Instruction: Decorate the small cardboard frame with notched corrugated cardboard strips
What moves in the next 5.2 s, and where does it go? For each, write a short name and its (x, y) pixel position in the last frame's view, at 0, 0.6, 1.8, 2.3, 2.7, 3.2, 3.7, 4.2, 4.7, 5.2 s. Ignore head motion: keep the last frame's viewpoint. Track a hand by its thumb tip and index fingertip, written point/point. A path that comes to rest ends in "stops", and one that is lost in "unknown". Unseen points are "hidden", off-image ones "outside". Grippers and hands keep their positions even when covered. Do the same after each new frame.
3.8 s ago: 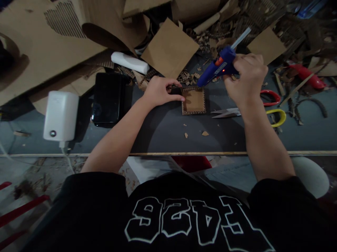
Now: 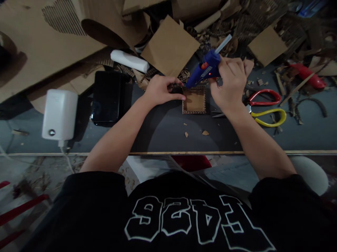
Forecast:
blue hot glue gun: (205, 68) (206, 68) (224, 62) (224, 62) (221, 63) (215, 65) (212, 65) (233, 66) (222, 84) (224, 82)
notched corrugated cardboard strip: hidden hidden hidden hidden hidden hidden hidden (177, 82) (182, 82) (198, 75)
left hand: (187, 99)/(180, 88) (186, 98)/(182, 88) (185, 99)/(180, 88) (186, 100)/(180, 88) (186, 99)/(181, 89) (187, 99)/(181, 88) (187, 100)/(181, 88) (183, 87)/(181, 81) (179, 83)/(181, 86) (182, 87)/(187, 74)
right hand: (211, 76)/(204, 56) (212, 75)/(206, 60) (230, 74)/(232, 69) (229, 76)/(233, 71) (225, 67)/(222, 68) (218, 69)/(215, 66) (210, 75)/(213, 61) (232, 79)/(243, 71) (225, 93)/(227, 80) (206, 75)/(203, 74)

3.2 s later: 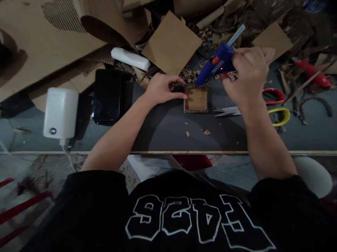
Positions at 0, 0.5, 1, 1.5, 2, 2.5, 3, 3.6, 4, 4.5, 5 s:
blue hot glue gun: (218, 63) (214, 63) (237, 63) (224, 82) (227, 79) stops
notched corrugated cardboard strip: hidden hidden (179, 81) (183, 80) (200, 73) (196, 84) stops
left hand: (189, 98)/(183, 87) (188, 98)/(182, 87) (184, 86)/(183, 79) (180, 81)/(183, 85) (184, 86)/(188, 72) (192, 100)/(188, 67) (193, 101)/(190, 78) (193, 101)/(189, 83) (193, 102)/(189, 83) (192, 105)/(191, 81) (189, 89)/(188, 84)
right hand: (221, 67)/(217, 64) (212, 73)/(216, 59) (235, 78)/(247, 69) (227, 92)/(229, 78) (209, 73)/(206, 72) (200, 84)/(198, 85) (201, 87)/(198, 90) (202, 88)/(200, 93) (201, 88)/(199, 94) (199, 87)/(195, 93) (199, 87)/(195, 90)

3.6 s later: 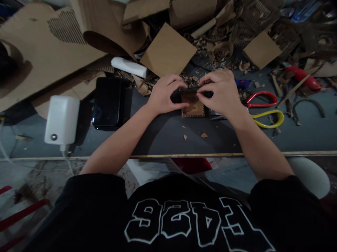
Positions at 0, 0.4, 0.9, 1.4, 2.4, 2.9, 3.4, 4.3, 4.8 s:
small square cardboard frame: (193, 104) (193, 104) (193, 104) (193, 104) (190, 109) (191, 110) (192, 110) (186, 111) (186, 111)
notched corrugated cardboard strip: (192, 90) (192, 91) (191, 91) (190, 90) (190, 98) stops
left hand: (189, 105)/(186, 88) (190, 106)/(186, 88) (189, 109)/(188, 86) (186, 94)/(185, 89) (182, 98)/(184, 96) (182, 99)/(185, 97) (182, 99)/(184, 97) (184, 100)/(186, 98) (187, 101)/(187, 99)
right hand: (198, 92)/(196, 97) (197, 93)/(195, 98) (195, 92)/(192, 97) (195, 92)/(191, 95) (196, 95)/(193, 99) (193, 96)/(191, 102) (195, 96)/(190, 100) (194, 99)/(192, 103) (192, 99)/(190, 102)

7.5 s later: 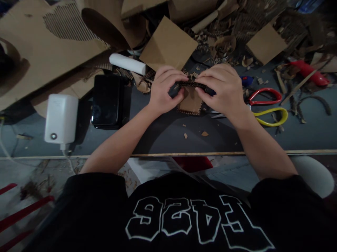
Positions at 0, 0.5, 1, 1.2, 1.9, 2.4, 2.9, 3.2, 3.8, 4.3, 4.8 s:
notched corrugated cardboard strip: (191, 83) (191, 84) (192, 83) (192, 84) (190, 85) (189, 87) (188, 90) (188, 89) (187, 89) stops
left hand: (184, 90)/(186, 81) (181, 91)/(186, 83) (183, 88)/(185, 80) (183, 88)/(184, 81) (184, 88)/(185, 83) (186, 89)/(185, 88) (185, 92)/(186, 90) (189, 93)/(186, 90) (193, 92)/(187, 89) (192, 93)/(188, 89) (190, 91)/(189, 87)
right hand: (196, 88)/(190, 84) (196, 89)/(190, 84) (197, 87)/(190, 83) (196, 88)/(190, 82) (196, 89)/(188, 84) (194, 91)/(187, 87) (193, 93)/(186, 89) (193, 92)/(185, 89) (195, 95)/(193, 92) (193, 95)/(194, 95) (189, 93)/(192, 92)

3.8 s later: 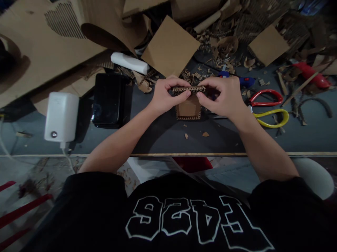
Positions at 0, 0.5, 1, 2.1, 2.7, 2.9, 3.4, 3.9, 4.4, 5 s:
small square cardboard frame: (189, 105) (188, 105) (187, 104) (186, 90) (186, 90) (186, 90) (186, 91) (185, 100) (185, 101) (185, 98)
notched corrugated cardboard strip: (189, 89) (189, 88) (188, 86) (191, 77) (191, 75) (190, 75) (191, 77) (192, 88) (192, 90) (191, 86)
left hand: (195, 92)/(188, 89) (193, 93)/(189, 89) (192, 91)/(190, 88) (188, 91)/(189, 82) (188, 90)/(188, 84) (187, 90)/(187, 84) (188, 91)/(186, 87) (189, 103)/(187, 97) (191, 104)/(187, 99) (190, 101)/(188, 96)
right hand: (196, 95)/(194, 92) (195, 95)/(196, 95) (191, 93)/(194, 92) (197, 86)/(191, 80) (194, 87)/(199, 74) (195, 87)/(198, 80) (196, 86)/(198, 82) (193, 107)/(203, 96) (192, 107)/(206, 98) (192, 105)/(204, 94)

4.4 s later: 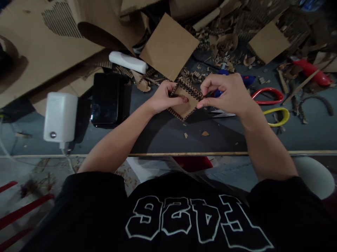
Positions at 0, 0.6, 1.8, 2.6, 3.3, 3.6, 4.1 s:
blue hot glue gun: (224, 79) (224, 79) (231, 63) (239, 56) (237, 59) stops
left hand: (190, 104)/(187, 98) (189, 100)/(187, 95) (188, 95)/(185, 93) (193, 103)/(188, 100) (193, 104)/(188, 100) stops
right hand: (191, 106)/(205, 97) (191, 104)/(203, 92) (230, 79)/(238, 72) (226, 72)/(246, 58) (224, 74)/(239, 62) stops

